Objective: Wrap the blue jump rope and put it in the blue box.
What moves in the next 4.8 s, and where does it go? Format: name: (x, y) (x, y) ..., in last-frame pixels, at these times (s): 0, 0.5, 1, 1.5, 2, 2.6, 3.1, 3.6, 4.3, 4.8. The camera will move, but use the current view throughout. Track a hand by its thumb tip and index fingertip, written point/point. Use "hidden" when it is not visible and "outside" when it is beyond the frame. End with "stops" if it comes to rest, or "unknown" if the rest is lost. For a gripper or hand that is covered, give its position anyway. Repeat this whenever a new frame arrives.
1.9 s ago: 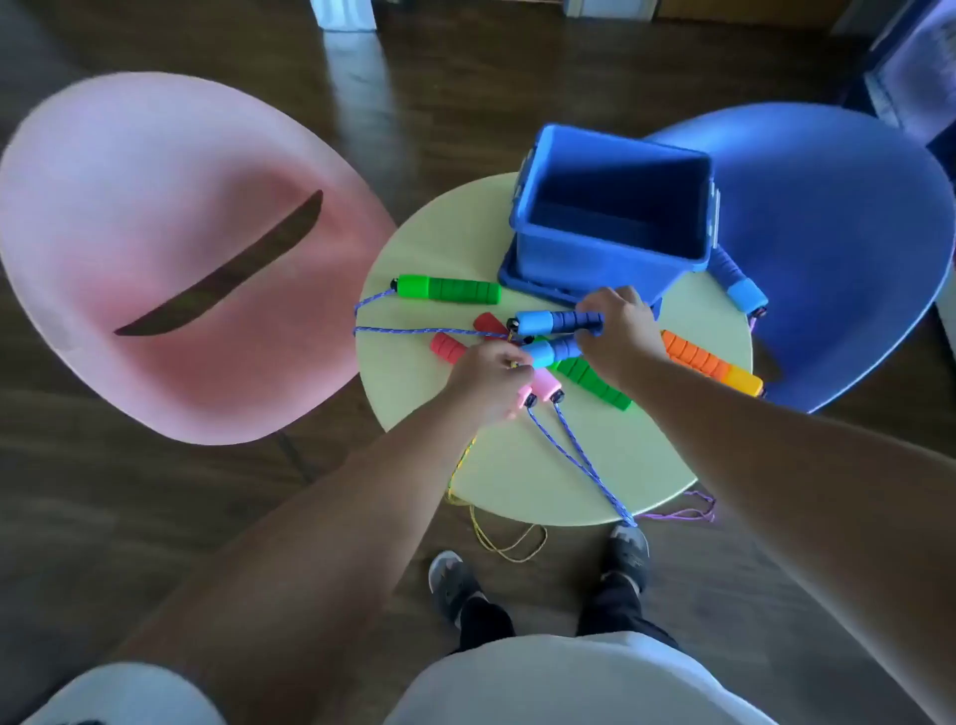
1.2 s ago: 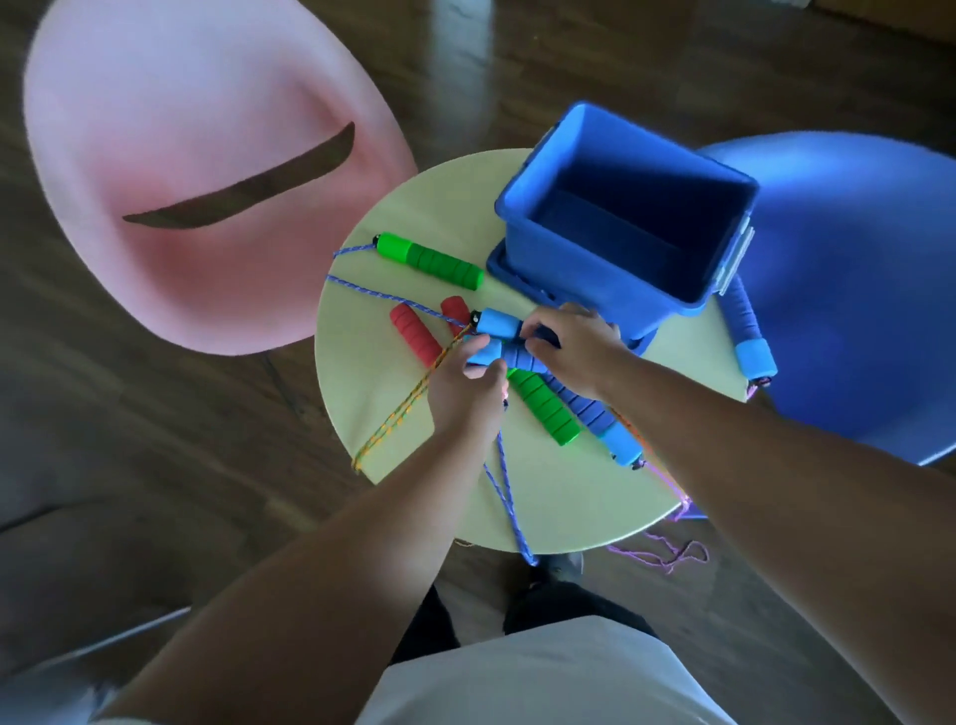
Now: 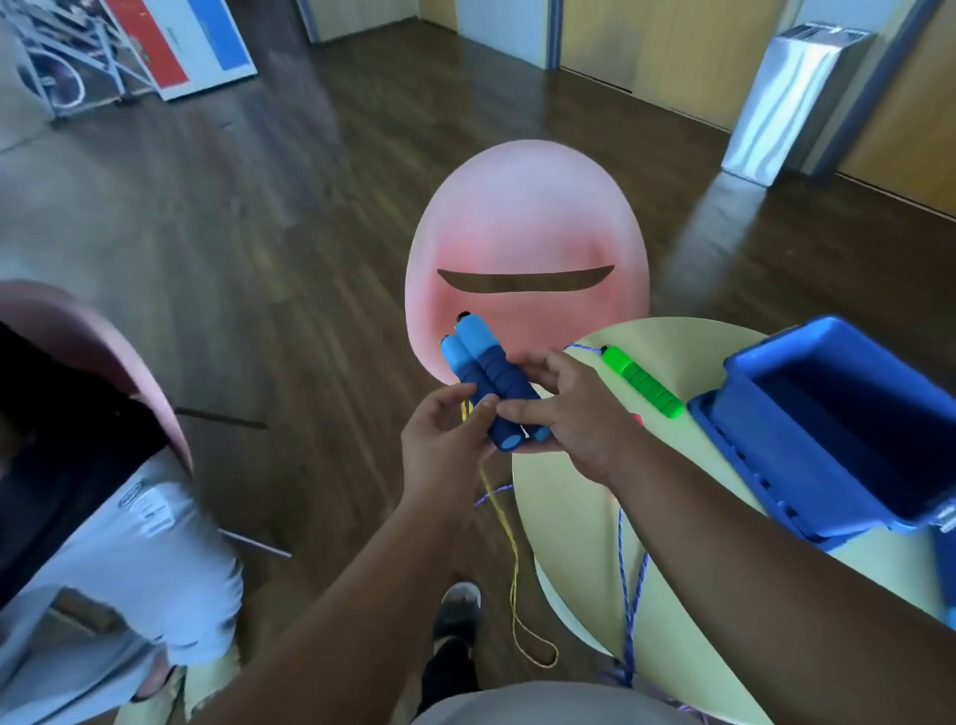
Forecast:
blue-handled jump rope with yellow cord: (493, 381) (554, 360) (674, 385) (759, 436) (787, 396) (746, 376) (734, 377) (762, 384) (741, 396) (782, 381)
left hand: (491, 401)/(478, 392) (514, 306)/(518, 277) (632, 347)/(640, 333) (724, 374)/(732, 361) (679, 419)/(683, 418) (713, 416)/(728, 422) (707, 414)/(717, 423) (733, 427)/(735, 429) (721, 440)/(722, 441) (754, 431)/(764, 451)
right hand: (497, 408)/(505, 365) (593, 385)/(570, 340) (752, 391)/(755, 371) (841, 465)/(856, 458) (887, 426)/(897, 417) (820, 389)/(837, 385) (785, 396)/(813, 395) (829, 414)/(860, 411) (801, 427)/(826, 424) (837, 422)/(864, 410)

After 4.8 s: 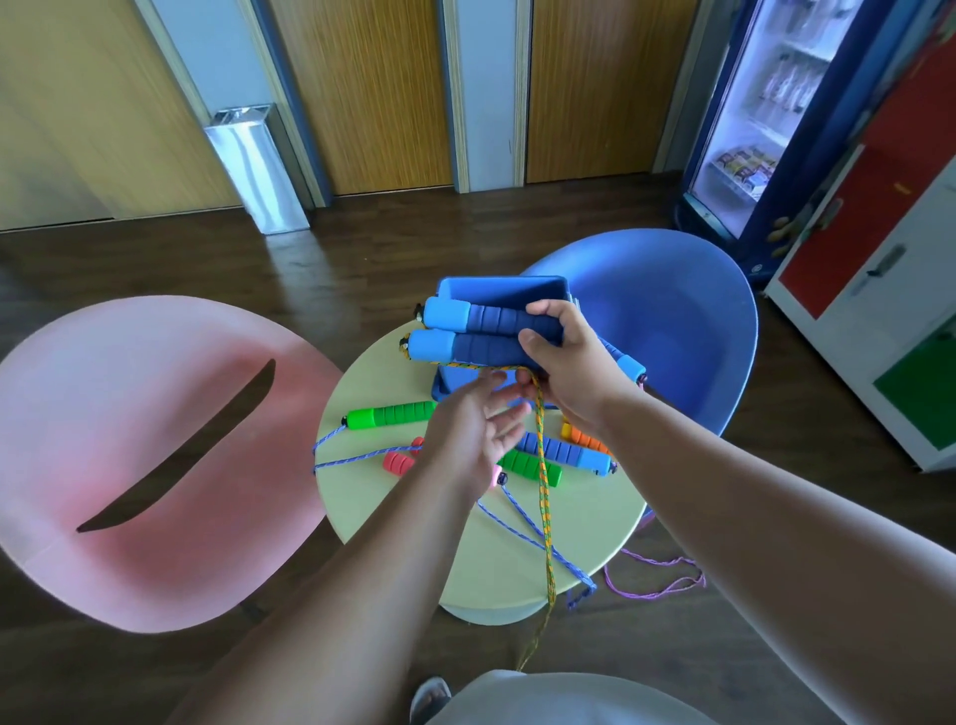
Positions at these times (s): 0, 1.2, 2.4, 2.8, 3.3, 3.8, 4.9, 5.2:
blue-handled jump rope with yellow cord: (481, 336) (494, 359) (490, 306) (532, 321) (460, 338) (493, 332) (465, 340) (446, 344)
left hand: (497, 375)/(512, 381) (540, 302)/(517, 292) (464, 333)/(481, 349) (524, 296)/(529, 326) (485, 236)/(468, 270) (481, 243)/(460, 256) (481, 241)/(475, 282) (487, 243)/(473, 279)
right hand: (523, 332)/(525, 316) (535, 335)/(533, 319) (546, 292)/(541, 278) (513, 313)/(498, 287) (480, 322)/(480, 284) (518, 311)/(503, 289) (498, 316)/(488, 305) (496, 322)/(476, 311)

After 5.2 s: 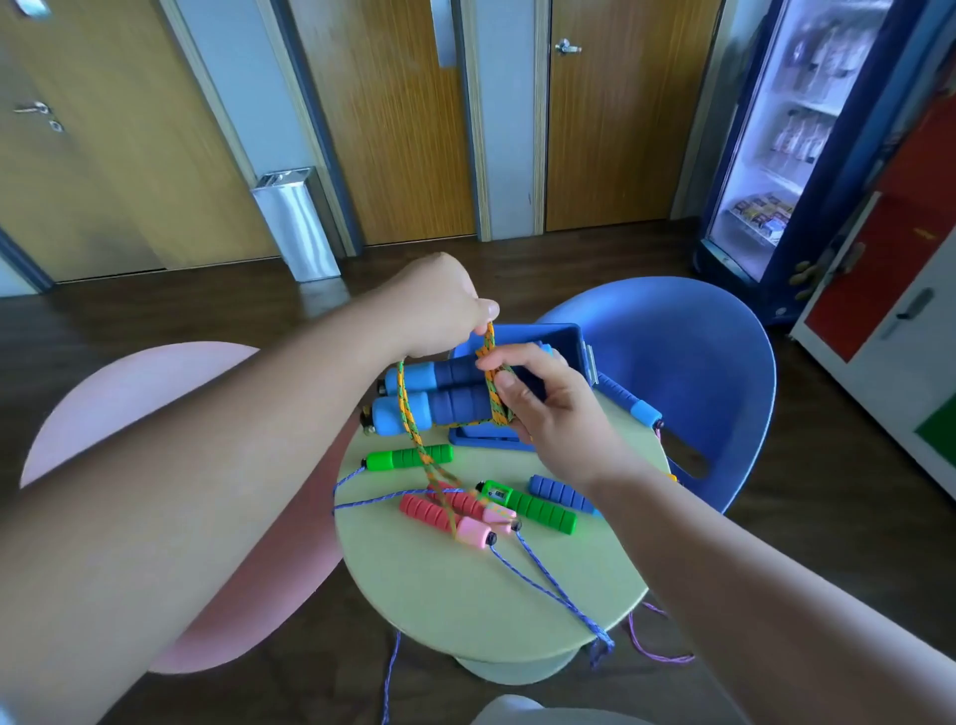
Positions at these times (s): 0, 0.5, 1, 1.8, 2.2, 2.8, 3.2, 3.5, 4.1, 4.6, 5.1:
blue-handled jump rope with yellow cord: (456, 393) (475, 407) (475, 330) (454, 372) (470, 405) (476, 345) (483, 331) (473, 377) (471, 384) (466, 405) (506, 376)
left hand: (494, 301)/(482, 334) (478, 324)/(460, 348) (485, 386)/(492, 405) (492, 284)/(463, 315) (478, 325)/(432, 344) (455, 364)/(468, 373) (528, 366)/(524, 395) (493, 305)/(483, 340) (495, 312)/(472, 345) (492, 323)/(471, 359) (432, 345)/(437, 345)
right hand: (502, 374)/(483, 364) (500, 386)/(490, 376) (521, 319)/(517, 312) (471, 368)/(489, 341) (493, 386)/(482, 369) (525, 337)/(517, 319) (515, 336)/(508, 324) (499, 352)/(493, 348) (487, 376)/(489, 343) (488, 396)/(474, 368) (547, 358)/(535, 344)

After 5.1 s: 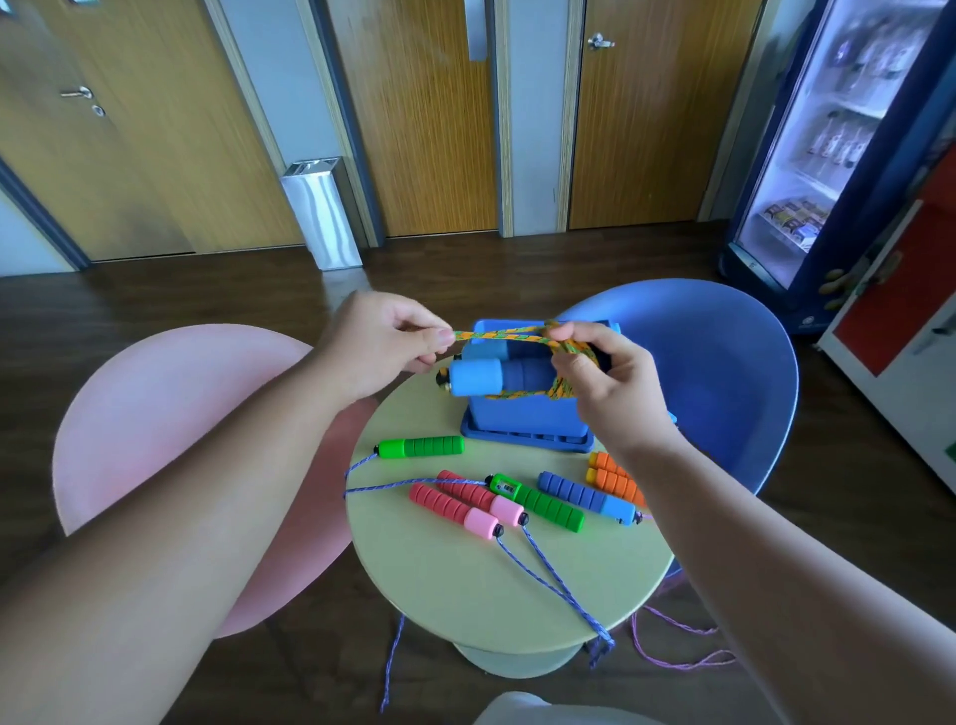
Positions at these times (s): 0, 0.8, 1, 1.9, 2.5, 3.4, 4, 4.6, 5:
blue-handled jump rope with yellow cord: (520, 369) (483, 323) (481, 336) (502, 342) (486, 335) (471, 342) (493, 378) (517, 405) (510, 424)
left hand: (448, 334)/(453, 335) (482, 382)/(488, 382) (521, 390)/(529, 397) (466, 307)/(468, 323) (441, 325)/(442, 325) (418, 333)/(417, 339) (433, 351)/(434, 355) (473, 377)/(470, 380) (492, 398)/(491, 398)
right hand: (562, 354)/(550, 338) (529, 306)/(519, 297) (524, 316)/(512, 308) (521, 320)/(541, 310) (564, 283)/(553, 292) (530, 359)/(531, 381) (586, 359)/(586, 376) (566, 380)/(579, 392) (524, 402)/(536, 413)

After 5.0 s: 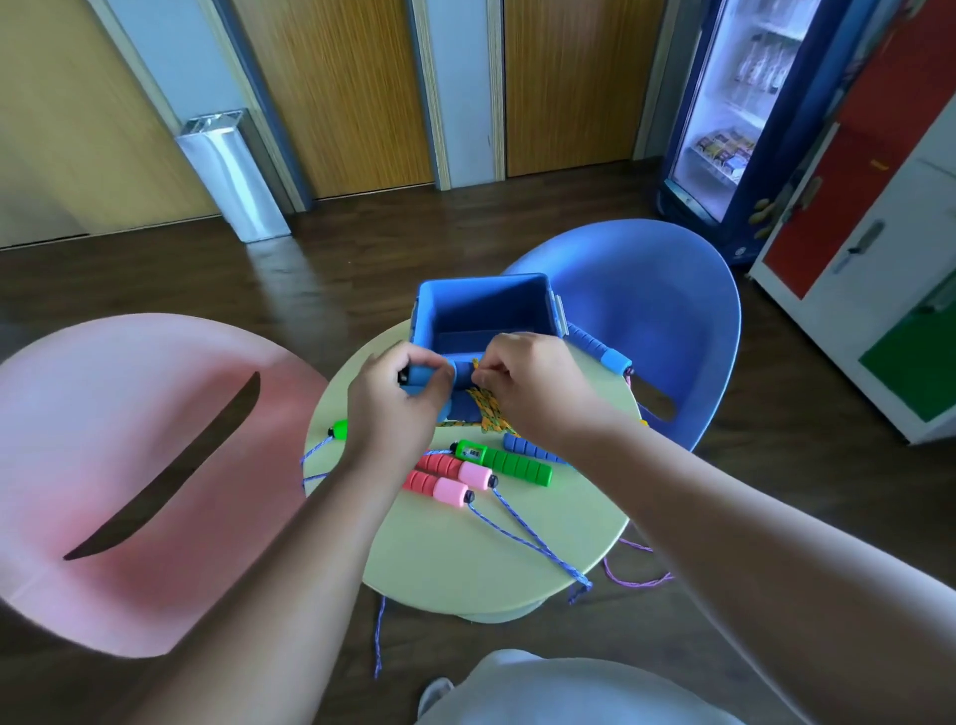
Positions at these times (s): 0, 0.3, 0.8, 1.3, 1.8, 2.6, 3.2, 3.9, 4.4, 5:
blue-handled jump rope with yellow cord: (469, 393) (457, 399) (442, 403) (460, 395) (503, 363) (518, 359) (493, 332) (464, 334) (454, 327) (446, 327)
left hand: (446, 367)/(445, 368) (415, 378)/(416, 380) (399, 388)/(397, 382) (429, 379)/(420, 370) (476, 347)/(461, 341) (486, 334)/(478, 335) (466, 291)/(473, 299) (432, 294)/(437, 300) (416, 273)/(434, 284) (416, 336)/(417, 316)
right hand: (481, 367)/(495, 379) (494, 364)/(487, 370) (437, 403)/(466, 372) (467, 387)/(512, 352) (513, 354)/(535, 326) (534, 363)/(546, 335) (506, 314)/(512, 301) (473, 330)/(491, 302) (457, 359)/(457, 321) (436, 332)/(453, 318)

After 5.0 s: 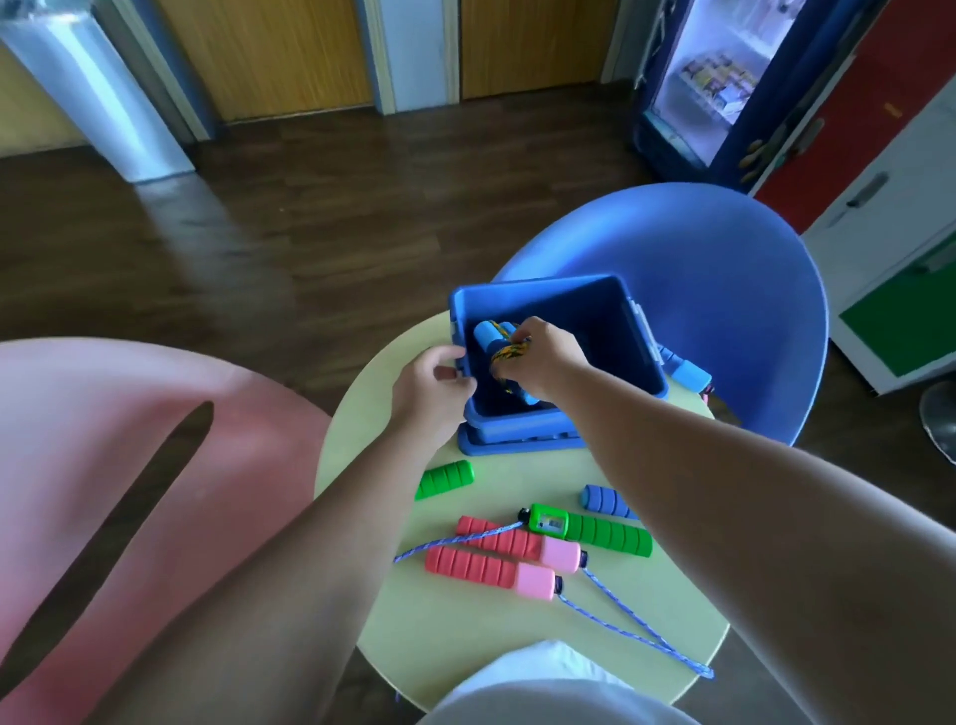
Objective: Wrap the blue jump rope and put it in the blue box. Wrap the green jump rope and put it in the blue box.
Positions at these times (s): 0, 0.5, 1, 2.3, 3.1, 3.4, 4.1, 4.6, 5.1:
blue-handled jump rope with yellow cord: (505, 359) (499, 372) (495, 375) (502, 368) stops
green-handled jump rope with blue cord: (589, 531) (589, 531) (589, 531) (559, 519) (480, 516) (472, 555) (584, 620) (627, 625) (674, 628)
left hand: (470, 379)/(471, 351) (474, 382)/(464, 348) (473, 381)/(463, 347) (424, 491)/(448, 464) (421, 507)/(450, 475) (439, 557)/(446, 501) (577, 664)/(540, 553) (588, 602)/(604, 554) (642, 561)/(659, 517)
right hand: (493, 369)/(510, 343) (497, 400)/(489, 366) (508, 379)/(484, 369) (592, 526)/(549, 509) (513, 510)/(483, 505) (502, 534)/(483, 536) (600, 594)/(607, 542) (652, 568)/(633, 512) (691, 574)/(678, 518)

